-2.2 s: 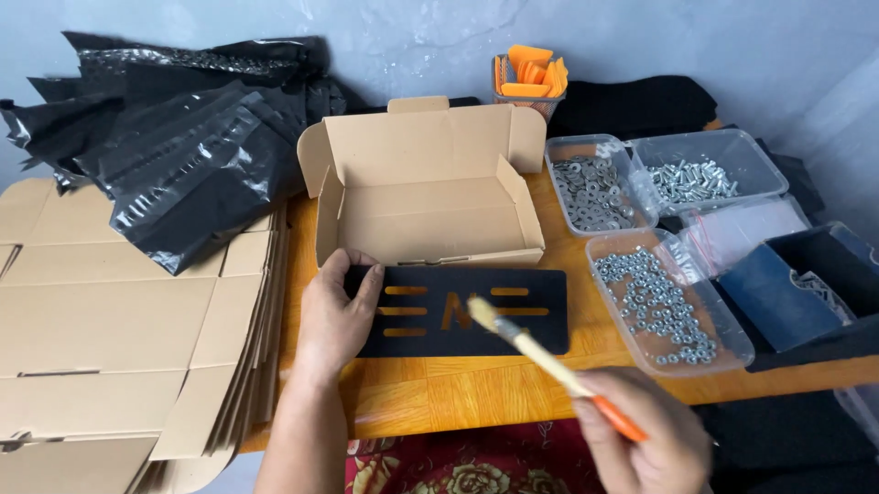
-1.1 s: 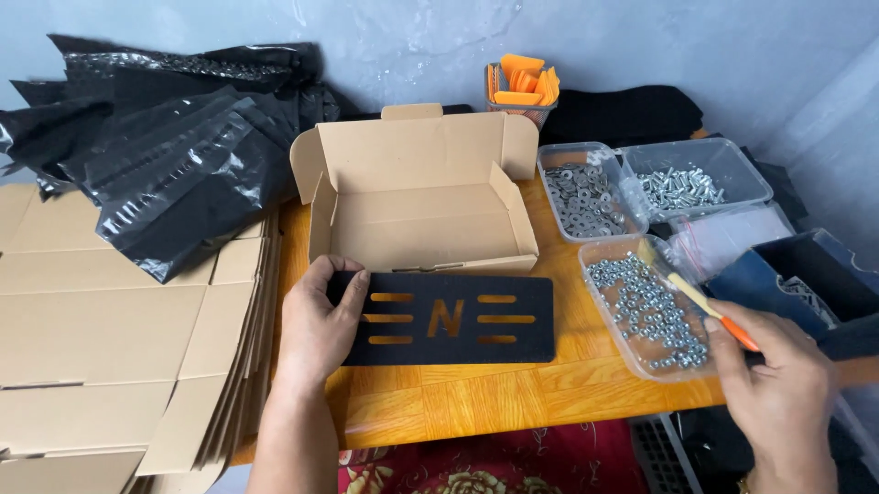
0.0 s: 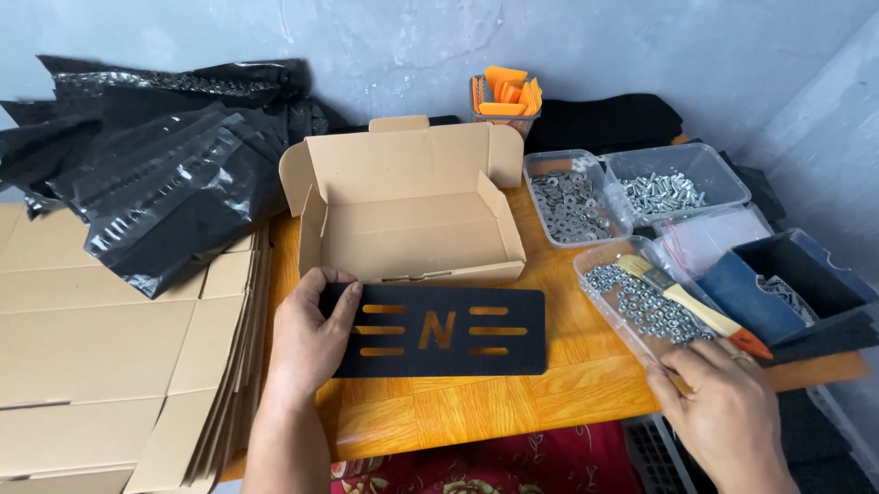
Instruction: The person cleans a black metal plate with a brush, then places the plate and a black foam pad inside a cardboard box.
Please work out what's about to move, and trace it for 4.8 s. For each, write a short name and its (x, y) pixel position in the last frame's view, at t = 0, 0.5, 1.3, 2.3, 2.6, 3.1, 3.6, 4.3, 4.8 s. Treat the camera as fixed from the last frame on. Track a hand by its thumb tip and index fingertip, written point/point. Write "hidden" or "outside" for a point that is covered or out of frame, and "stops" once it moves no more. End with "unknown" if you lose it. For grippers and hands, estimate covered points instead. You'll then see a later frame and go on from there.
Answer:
black metal plate with N cutout: (437, 331) (434, 331) (436, 318) (458, 324) (519, 237) (479, 203) (449, 250) (421, 271) (429, 291)
open cardboard box: (408, 224) (408, 224) (408, 224) (408, 224) (404, 220) (419, 236) (415, 247) stops
clear plastic tub of nuts: (651, 305) (648, 302) (582, 241) stops
left hand: (355, 287)/(353, 289) (352, 287)/(350, 288) (334, 275)/(327, 273) (363, 263)/(364, 271) (363, 273)/(353, 235) (395, 316)/(405, 307) (416, 327)/(406, 327) (402, 301)/(387, 270) (407, 314)/(396, 278)
right hand: (652, 367)/(665, 369) (629, 361)/(647, 358) (553, 328)/(585, 255) (515, 383)/(513, 316) (571, 318)/(580, 244) (530, 268)/(530, 208) (502, 293)/(497, 252) (478, 309)/(465, 274) (492, 325)/(471, 293)

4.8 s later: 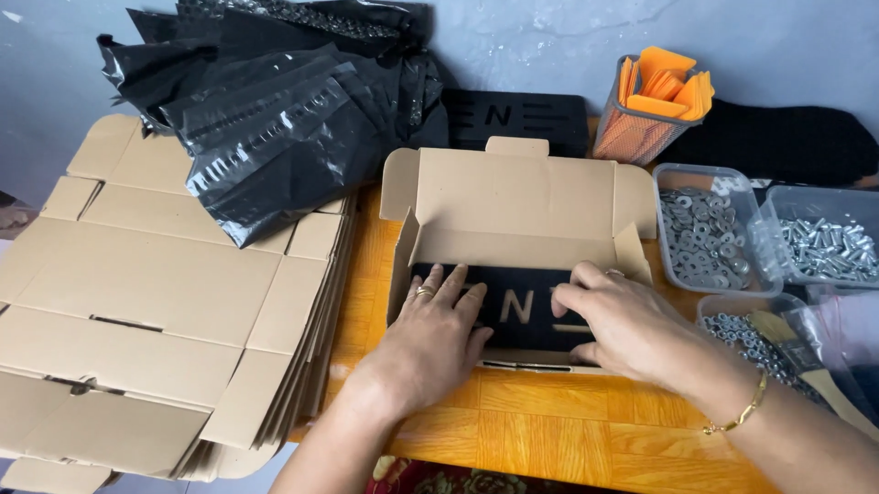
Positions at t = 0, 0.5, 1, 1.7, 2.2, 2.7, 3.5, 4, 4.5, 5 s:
left hand: (488, 331)/(482, 284) (491, 320)/(477, 293) (507, 342)/(477, 271) (501, 338)/(477, 283) (496, 352)/(471, 288) (542, 305)/(495, 282) (524, 393)/(499, 280) (520, 390)/(505, 277) (518, 387)/(503, 287) (513, 359)/(503, 267)
right hand: (577, 363)/(561, 321) (571, 350)/(559, 318) (581, 332)/(568, 286) (583, 350)/(571, 303) (592, 361)/(579, 313) (582, 339)/(579, 313) (576, 329)/(578, 305) (556, 392)/(564, 329) (564, 375)/(564, 343) (573, 358)/(569, 336)

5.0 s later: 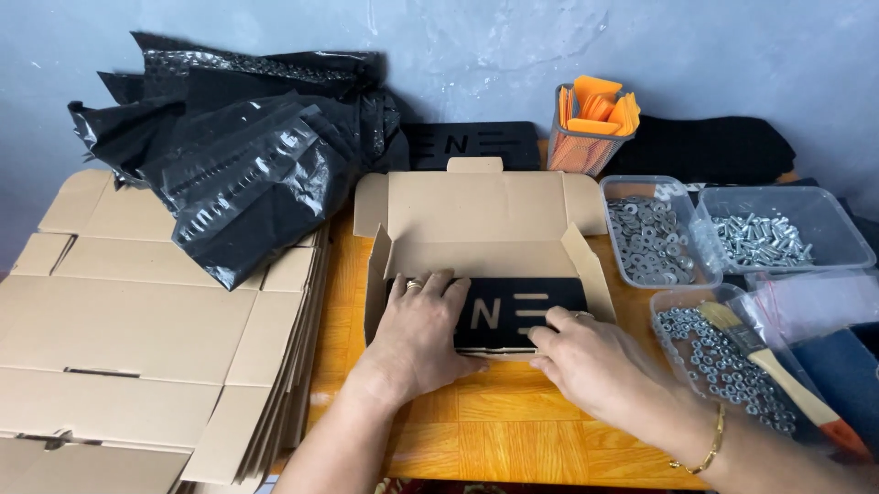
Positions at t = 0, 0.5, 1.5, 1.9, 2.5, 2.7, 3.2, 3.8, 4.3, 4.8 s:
black foam pad: (700, 147) (700, 147) (700, 147) (700, 147) (700, 147) (700, 147) (720, 143) (720, 142) (738, 139) (716, 139)
left hand: (484, 369)/(467, 283) (460, 380)/(459, 339) (454, 383)/(458, 327) (467, 371)/(466, 317) (516, 313)/(499, 283) (512, 304)/(501, 280) (516, 305)/(504, 280) (509, 310)/(498, 284) (507, 312)/(494, 287) (503, 312)/(491, 289)
right hand: (539, 362)/(535, 342) (550, 379)/(541, 367) (596, 287)/(581, 284) (596, 274)/(592, 285) (628, 174)/(653, 160) (623, 174)/(648, 159) (622, 157)/(635, 175) (654, 143)/(649, 155) (667, 142)/(658, 135) (604, 165)/(633, 152)

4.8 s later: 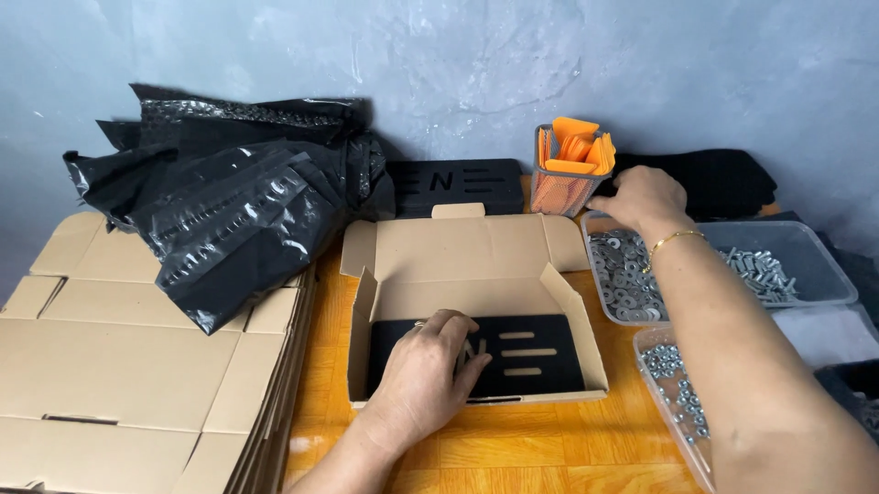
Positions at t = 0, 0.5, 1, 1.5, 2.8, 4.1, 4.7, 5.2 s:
black foam pad: (694, 178) (689, 178) (692, 177) (691, 178) (658, 222) outside outside outside
left hand: (485, 356)/(473, 332) (483, 360)/(471, 335) (483, 361)/(471, 336) (481, 361)/(471, 336) (491, 359)/(488, 358) (454, 421)/(477, 397) (456, 414)/(474, 389) (450, 410)/(470, 384)
right hand: (587, 203)/(616, 190) (611, 190)/(617, 206) (596, 203)/(615, 187) (633, 205)/(625, 202) (678, 223)/(672, 211) (566, 380)/(569, 359) (560, 274)/(568, 257) (511, 266)/(506, 237)

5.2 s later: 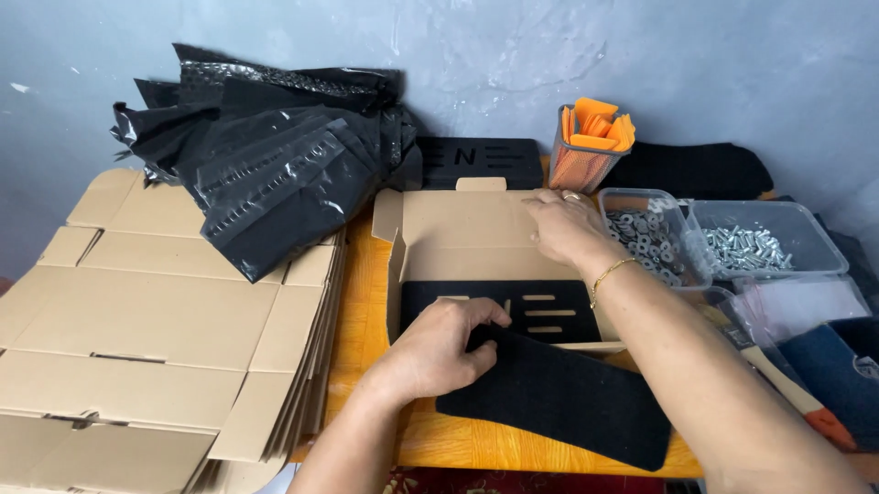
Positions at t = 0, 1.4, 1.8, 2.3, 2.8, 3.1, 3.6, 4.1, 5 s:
paintbrush with orange-tipped wooden handle: (772, 373) (772, 373) (772, 373) (772, 373) (772, 373) (772, 373) (772, 373) (772, 373) (749, 354)
open cardboard box: (490, 277) (491, 283) (493, 283) (496, 280) (480, 238) stops
black foam pad: (556, 394) (546, 398) (546, 401) (545, 403) (528, 351) (526, 348) (518, 360) (512, 363) (522, 363)
left hand: (489, 345)/(505, 324) (480, 353)/(502, 329) (481, 354)/(504, 329) (480, 353)/(503, 326) (467, 321)/(484, 296) (462, 313)/(477, 290) (453, 329)/(459, 313) (449, 328)/(456, 316) (424, 342)/(441, 335)
right hand: (531, 234)/(525, 209) (511, 236)/(523, 201) (515, 236)/(526, 189) (527, 236)/(544, 200) (522, 185)/(538, 178) (528, 193)/(536, 146) (531, 242)/(532, 208) (551, 326)/(552, 293) (754, 379)/(767, 370)

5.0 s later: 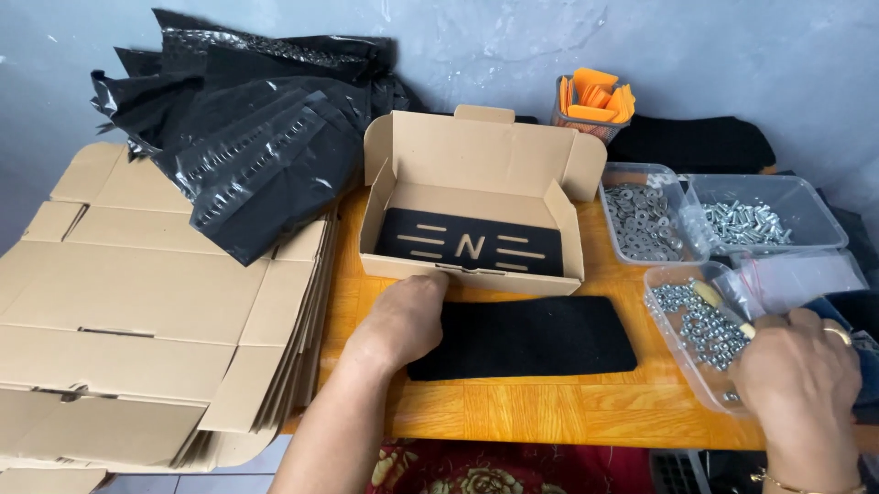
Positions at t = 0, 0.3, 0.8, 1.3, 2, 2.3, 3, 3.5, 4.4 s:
paintbrush with orange-tipped wooden handle: (746, 328) (782, 303) (542, 353) (558, 325) (548, 338) (636, 316) (579, 336) (579, 330) (676, 349)
left hand: (419, 316)/(437, 309) (425, 317)/(445, 305) (431, 316)/(452, 301) (433, 314)/(449, 301) (434, 316)/(458, 308) (437, 316)/(466, 308) (439, 319)/(465, 308) (440, 318)/(470, 303) (437, 319)/(463, 313)
right hand: (750, 353)/(763, 344) (781, 324)/(800, 297) (561, 386)/(548, 340) (573, 335)/(574, 311) (565, 354)/(567, 327) (643, 300)/(653, 296) (600, 355)/(605, 330) (589, 341)/(596, 321) (686, 333)/(700, 330)

